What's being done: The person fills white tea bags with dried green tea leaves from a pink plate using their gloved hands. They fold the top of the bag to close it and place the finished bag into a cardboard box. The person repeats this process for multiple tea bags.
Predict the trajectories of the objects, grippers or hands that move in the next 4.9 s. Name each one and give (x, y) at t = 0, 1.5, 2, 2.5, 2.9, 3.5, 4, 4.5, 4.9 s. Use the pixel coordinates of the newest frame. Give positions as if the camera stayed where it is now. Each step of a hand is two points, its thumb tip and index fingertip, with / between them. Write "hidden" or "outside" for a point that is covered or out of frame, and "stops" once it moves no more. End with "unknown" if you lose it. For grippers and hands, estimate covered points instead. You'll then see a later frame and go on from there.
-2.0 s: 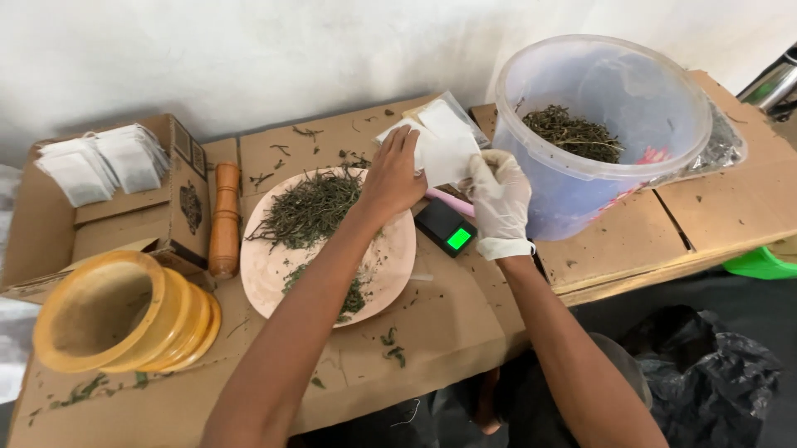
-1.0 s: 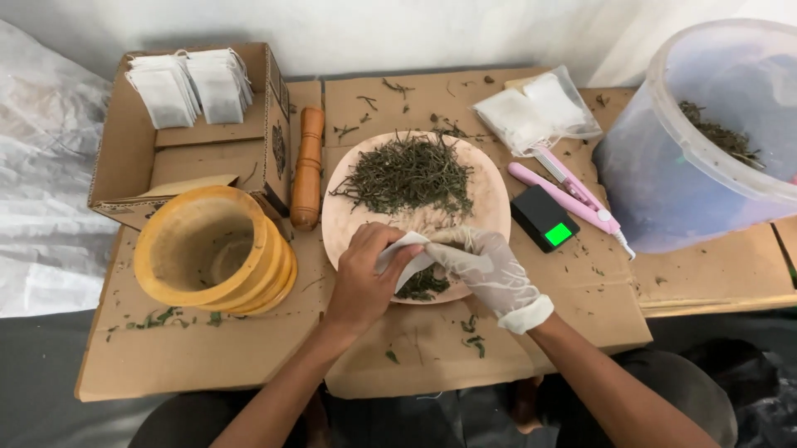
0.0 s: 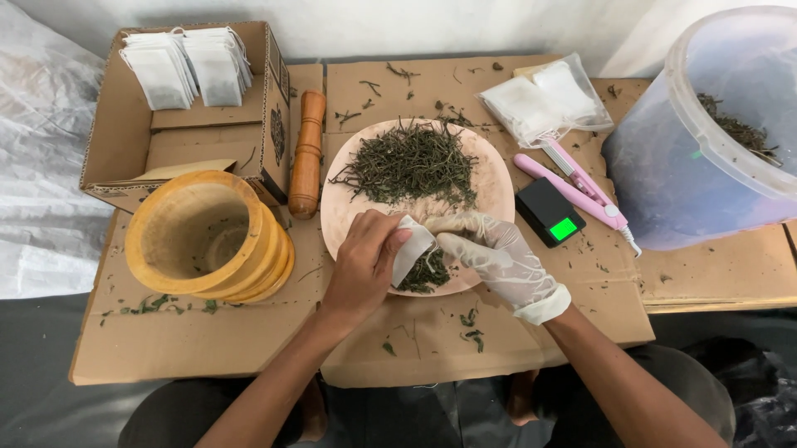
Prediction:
white tea bag: (411, 248) (421, 245) (415, 243) (425, 246) (422, 251) (380, 214) stops
clear plastic spoon: hidden hidden hidden hidden hidden (466, 238) (474, 193) (481, 183) (482, 200)
left hand: (408, 230)/(410, 229) (421, 236)/(421, 229) (411, 230)/(414, 229) (426, 253)/(435, 225) (431, 262)/(433, 229) (398, 230)/(383, 186) stops
right hand: (439, 238)/(428, 224) (424, 250)/(424, 236) (419, 255)/(420, 236) (418, 273)/(413, 250) (417, 271)/(411, 247) (461, 260)/(468, 235) (484, 212)/(480, 203) (464, 221)/(469, 182) (499, 196)/(499, 184)

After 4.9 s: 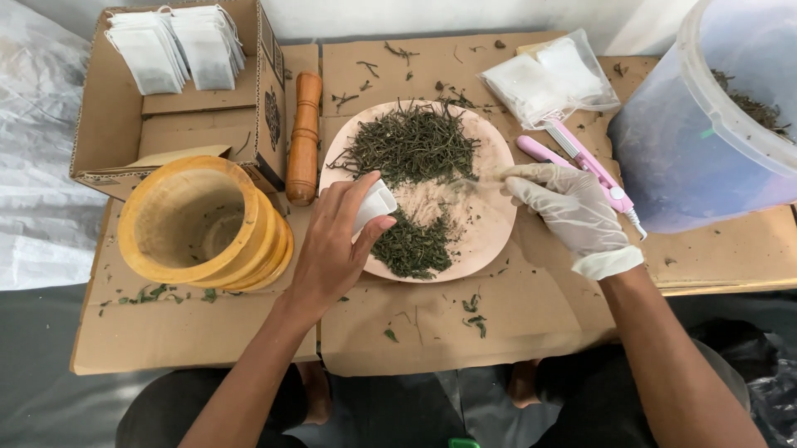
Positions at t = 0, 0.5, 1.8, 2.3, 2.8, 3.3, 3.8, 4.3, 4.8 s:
white tea bag: (375, 203) (381, 205) (388, 215) (399, 221) (416, 235) (410, 228) (391, 216) stops
clear plastic spoon: (483, 185) (476, 211) (471, 191) (460, 202) (454, 215) (446, 224) (485, 204) (487, 213) (474, 216)
left hand: (390, 219)/(377, 174) (398, 224)/(383, 174) (410, 238)/(393, 183) (423, 244)/(404, 188) (436, 257)/(425, 205) (431, 247)/(416, 199) (411, 234)/(394, 185) stops
right hand: (500, 181)/(501, 168) (469, 205)/(473, 203) (504, 167)/(497, 174) (487, 180)/(481, 183) (452, 206)/(443, 204) (463, 219)/(454, 223) (510, 179)/(503, 191) (495, 205)/(494, 214) (469, 197)/(469, 207)

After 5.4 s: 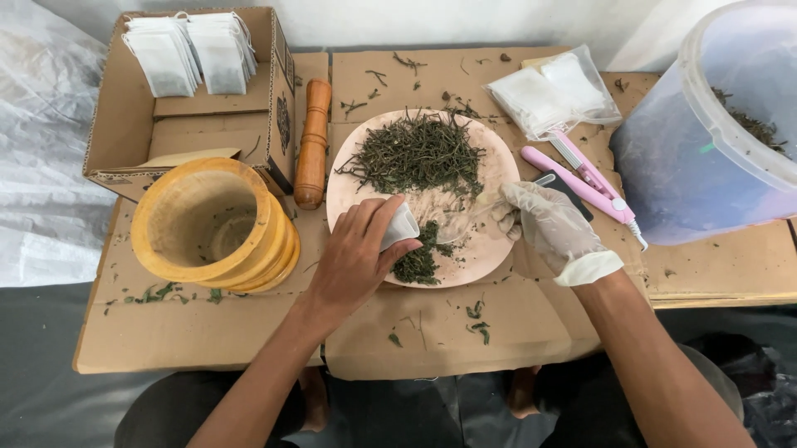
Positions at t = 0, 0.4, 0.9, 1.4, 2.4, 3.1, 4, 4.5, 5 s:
white tea bag: (398, 225) (405, 230) (420, 248) (408, 236) (387, 219) (372, 214) (384, 219) stops
clear plastic spoon: (486, 212) (482, 208) (454, 226) (442, 229) (476, 207) (450, 212) (456, 222) (458, 212) (470, 199)
left hand: (420, 243)/(404, 196) (427, 250)/(411, 199) (441, 272)/(428, 221) (427, 254)/(413, 206) (404, 228)/(396, 193) (391, 231)/(377, 186) (402, 232)/(387, 190) stops
right hand: (497, 189)/(494, 196) (502, 182)/(500, 190) (452, 211)/(442, 228) (454, 224)/(439, 226) (504, 197)/(496, 195) (440, 193)/(438, 188) (450, 204)/(450, 214) (478, 186)/(476, 197) (502, 175)/(494, 183)

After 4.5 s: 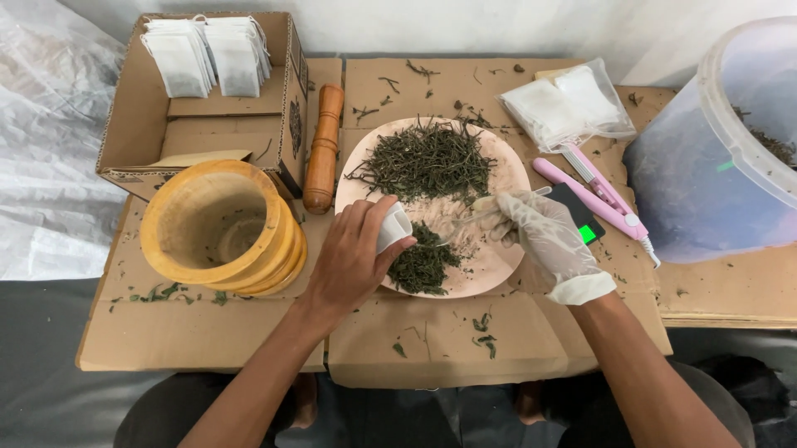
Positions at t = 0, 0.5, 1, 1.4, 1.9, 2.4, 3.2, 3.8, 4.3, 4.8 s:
white tea bag: (394, 227) (395, 229) (409, 243) (424, 254) (425, 257) (413, 244) (398, 227) (397, 227) (402, 229) (407, 233)
clear plastic spoon: (468, 221) (481, 209) (477, 218) (462, 229) (454, 239) (482, 226) (463, 240) (480, 245) (499, 235) (478, 232)
left hand: (413, 240)/(396, 197) (414, 242)/(399, 200) (429, 262)/(418, 213) (439, 273)/(432, 225) (438, 273)/(432, 227) (431, 263)/(420, 215) (415, 242)/(403, 198) (414, 241)/(402, 198) (418, 244)/(408, 200) (424, 247)/(414, 203)
right hand: (490, 196)/(486, 208) (514, 186)/(505, 194) (506, 191)/(497, 200) (481, 209)/(468, 214) (467, 230)/(451, 240) (519, 217)/(498, 224) (489, 219)/(474, 223) (503, 226)/(491, 233) (530, 221)/(523, 227) (469, 216)/(469, 225)

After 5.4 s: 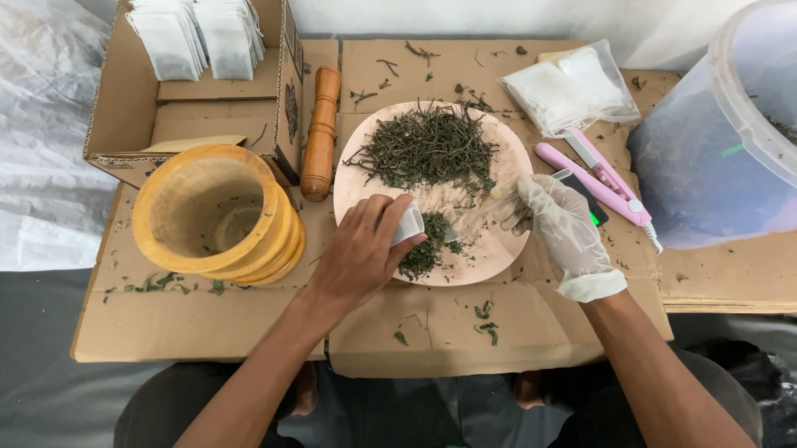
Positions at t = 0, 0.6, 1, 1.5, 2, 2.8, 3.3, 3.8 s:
clear plastic spoon: (486, 212) (486, 203) (490, 200) (491, 201) (485, 211) (477, 218) (470, 214) (457, 225)
left hand: (423, 239)/(412, 197) (429, 243)/(417, 196) (417, 239)/(413, 193) (383, 224)/(407, 183) (397, 227)/(408, 185) (417, 238)/(415, 190) (434, 250)/(424, 198) (419, 240)/(411, 194)
right hand: (516, 177)/(506, 189) (535, 172)/(518, 181) (539, 168)/(517, 177) (542, 167)/(522, 177) (522, 180)/(512, 189) (508, 198)/(496, 200) (511, 190)/(494, 193) (512, 252)/(525, 223)

